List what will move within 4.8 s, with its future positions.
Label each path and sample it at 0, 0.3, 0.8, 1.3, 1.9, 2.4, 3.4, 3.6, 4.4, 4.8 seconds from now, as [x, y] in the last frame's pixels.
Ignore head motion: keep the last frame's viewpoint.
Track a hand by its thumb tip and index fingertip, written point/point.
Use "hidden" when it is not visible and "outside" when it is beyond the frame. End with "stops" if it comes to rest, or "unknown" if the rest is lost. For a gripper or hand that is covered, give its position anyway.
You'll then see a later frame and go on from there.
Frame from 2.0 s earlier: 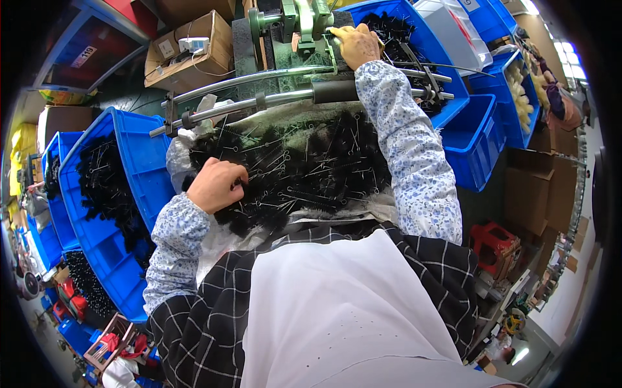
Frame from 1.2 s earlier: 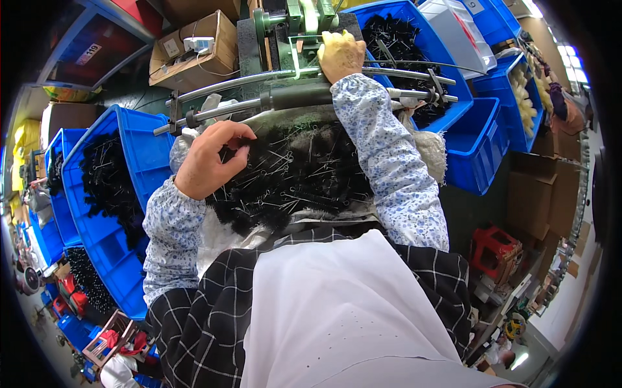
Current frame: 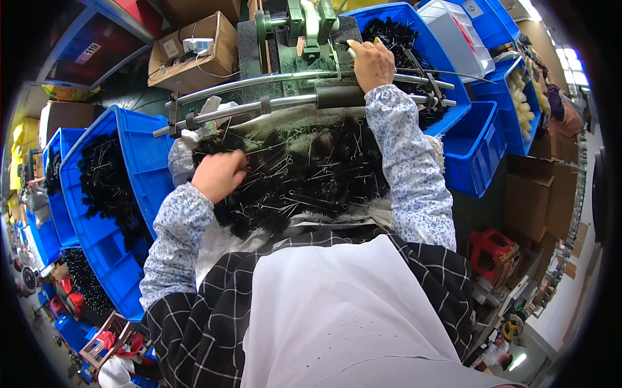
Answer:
sliding machine carriage with black grip: [341, 96] [341, 96] [340, 96] [294, 99] [349, 97] stops
black wire-stem brush: [342, 47] [333, 43] [341, 42] [308, 42] [350, 39] hidden hidden hidden hidden hidden
left hand: [243, 175]/[242, 161] [240, 191]/[239, 172] [239, 188]/[237, 174] [251, 165]/[247, 146] [304, 118]/[297, 108] [299, 140]/[303, 124] [297, 145]/[306, 127] [296, 146]/[306, 126] [255, 160]/[256, 145] [266, 167]/[264, 149]
right hand: [355, 51]/[348, 45] [348, 45]/[338, 39] [353, 51]/[358, 37] [318, 50]/[322, 46] [366, 41]/[364, 37] [364, 86]/[363, 78] [314, 112]/[310, 105] [320, 120]/[315, 113] [386, 77]/[396, 53] [331, 156]/[326, 137]

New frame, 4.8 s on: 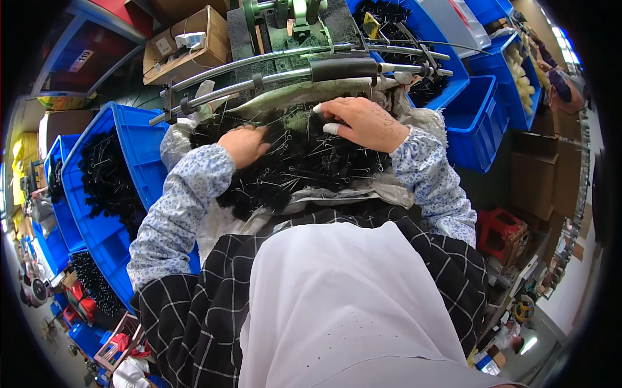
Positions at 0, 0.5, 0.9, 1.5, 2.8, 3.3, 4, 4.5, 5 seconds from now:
sliding machine carriage with black grip: [344, 69] [344, 69] [344, 69] [344, 69] [320, 73] [330, 73] [337, 67] stops
black wire-stem brush: [274, 133] [294, 112] [280, 94] [327, 20] [319, 19] [326, 19] hidden hidden hidden
black wire-stem brush: hidden hidden hidden hidden [228, 148] [208, 134] [279, 101] [325, 22] [332, 21]
black wire-stem brush: hidden hidden hidden hidden hidden hidden hidden [258, 151] [243, 118]
left hand: [265, 148]/[262, 130] [273, 128]/[280, 107] [259, 131]/[262, 102] [253, 203]/[246, 178] [242, 155]/[232, 146] [206, 145]/[205, 127] [275, 114]/[270, 91] [262, 160]/[259, 150] [233, 139]/[232, 119]
right hand: [328, 129]/[322, 111] [323, 124]/[317, 107] [292, 102]/[285, 87] [342, 25]/[332, 16] [332, 27]/[335, 18] [338, 29]/[340, 17] [299, 94]/[290, 78] [337, 25]/[334, 17] [345, 29]/[349, 14]

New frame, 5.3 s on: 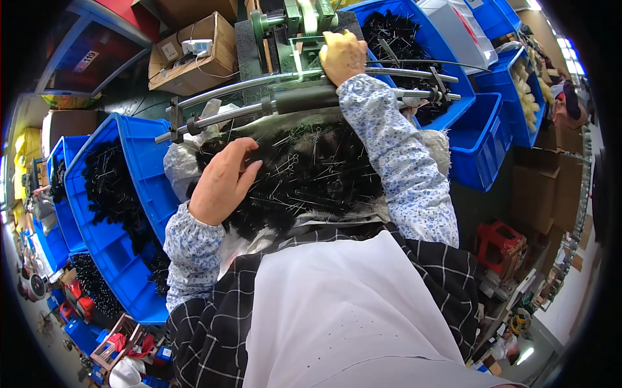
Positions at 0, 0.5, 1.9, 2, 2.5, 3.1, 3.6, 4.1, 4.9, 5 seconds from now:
sliding machine carriage with black grip: [307, 98] [344, 94] [344, 94] [344, 94] [297, 100] [348, 95] [348, 95] [348, 95] [297, 100] [302, 98]
black wire-stem brush: [311, 39] [351, 35] hidden hidden hidden hidden hidden hidden hidden hidden
black wire-stem brush: [255, 150] [246, 147] [330, 35] [334, 36] [306, 40] [370, 33] hidden hidden hidden hidden
black wire-stem brush: hidden hidden [222, 181] [224, 173] [244, 159] [244, 137] [305, 73] [337, 39] [308, 39] [306, 39]
black wire-stem brush: hidden hidden hidden hidden hidden hidden hidden [234, 200] [250, 150] [246, 150]
left hand: [256, 166]/[251, 146] [237, 158]/[234, 140] [223, 192]/[222, 186] [226, 182]/[223, 176] [241, 171]/[237, 151] [230, 156]/[232, 130] [246, 163]/[233, 137] [236, 216]/[229, 198] [242, 163]/[235, 142] [240, 162]/[234, 142]
right hand: [323, 47]/[327, 40] [365, 36]/[366, 29] [342, 38]/[336, 30] [349, 44]/[354, 30] [318, 46]/[323, 43] [389, 30]/[386, 28] [319, 77]/[311, 71] [352, 42]/[346, 34] [319, 46]/[323, 36] [321, 46]/[324, 36]

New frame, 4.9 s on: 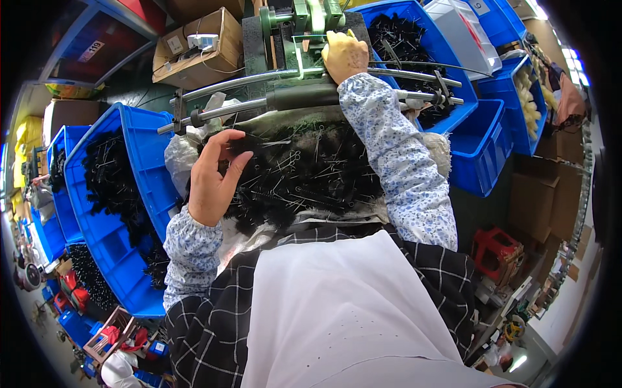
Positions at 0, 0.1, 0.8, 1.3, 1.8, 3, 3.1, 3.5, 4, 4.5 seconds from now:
sliding machine carriage with black grip: [301, 97] [306, 96] [352, 94] stops
black wire-stem brush: [253, 145] [248, 144] [278, 124] [349, 41] [341, 36] [354, 36] [373, 32] hidden hidden hidden
black wire-stem brush: hidden hidden hidden [275, 204] [238, 183] [271, 149] [275, 151] [296, 132] [342, 39] [346, 38]
left hand: [244, 157]/[238, 137] [242, 156]/[237, 136] [265, 142]/[258, 126] [269, 213]/[273, 192] [228, 192]/[226, 176] [258, 163]/[253, 145] [264, 163]/[261, 145] [289, 146]/[288, 120] [277, 196]/[289, 184] [279, 187]/[285, 169]
right hand: [324, 46]/[328, 36] [326, 45]/[330, 35] [398, 39]/[393, 26] [361, 47]/[357, 39] [354, 41]/[349, 33] [371, 35]/[373, 33] [388, 33]/[389, 30] [310, 122]/[303, 111] [354, 42]/[350, 33] [359, 46]/[364, 33]

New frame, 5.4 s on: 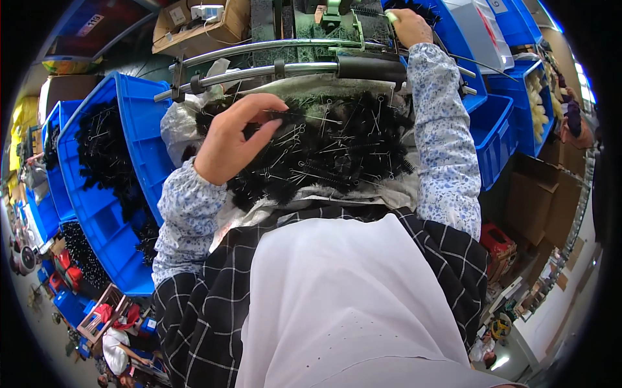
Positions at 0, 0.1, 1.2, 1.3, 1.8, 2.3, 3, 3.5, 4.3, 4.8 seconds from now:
sliding machine carriage with black grip: [371, 70] [371, 70] [371, 70] [371, 70] [331, 66] [363, 68] [363, 68] [363, 68] [316, 65] [370, 67]
black wire-stem brush: [292, 116] [297, 117] [355, 11] [355, 11] [338, 13] [367, 15] hidden hidden hidden hidden
black wire-stem brush: hidden hidden [272, 169] [273, 169] [254, 139] [271, 120] [338, 37] [357, 15] [329, 11] [370, 13]
black wire-stem brush: hidden hidden hidden hidden hidden hidden hidden [310, 163] [288, 144] [295, 120]
left hand: [274, 125]/[280, 107] [277, 126]/[283, 107] [269, 180]/[276, 167] [269, 176]/[276, 165] [246, 147]/[238, 133] [256, 135]/[252, 117] [312, 117]/[302, 85] [307, 171]/[312, 158] [279, 153]/[280, 134] [278, 131]/[283, 111]
right hand: [395, 16]/[391, 9] [397, 16]/[392, 12] [368, 18]/[365, 9] [367, 18]/[365, 7] [348, 23]/[353, 11] [384, 19]/[386, 13] [359, 48]/[350, 38] [369, 20]/[365, 12] [341, 21]/[346, 10] [390, 16]/[390, 11]

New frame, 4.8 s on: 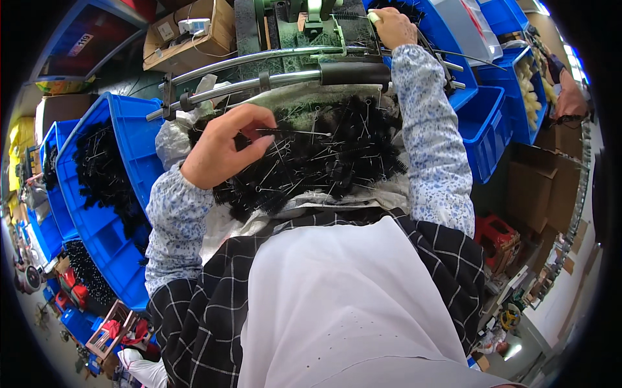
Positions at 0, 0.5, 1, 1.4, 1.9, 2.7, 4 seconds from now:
sliding machine carriage with black grip: [354, 74] [354, 74] [354, 74] [354, 74] [308, 74] [357, 71] [357, 71]
black wire-stem brush: [282, 131] [308, 93] [337, 20] [334, 16] [314, 20] hidden hidden
black wire-stem brush: hidden hidden hidden [302, 156] [288, 138] [307, 103] [337, 15]
left hand: [266, 143]/[270, 123] [297, 105]/[293, 88] [298, 170]/[306, 161] [297, 163]/[301, 154] [278, 145]/[283, 136] [288, 114]/[291, 101] [297, 145]/[302, 129]
right hand: [372, 17]/[371, 12] [321, 101]/[311, 81] [350, 22]/[342, 15] [345, 22]/[343, 9] [325, 27]/[329, 17] [401, 11]/[399, 3] [352, 23]/[353, 9]

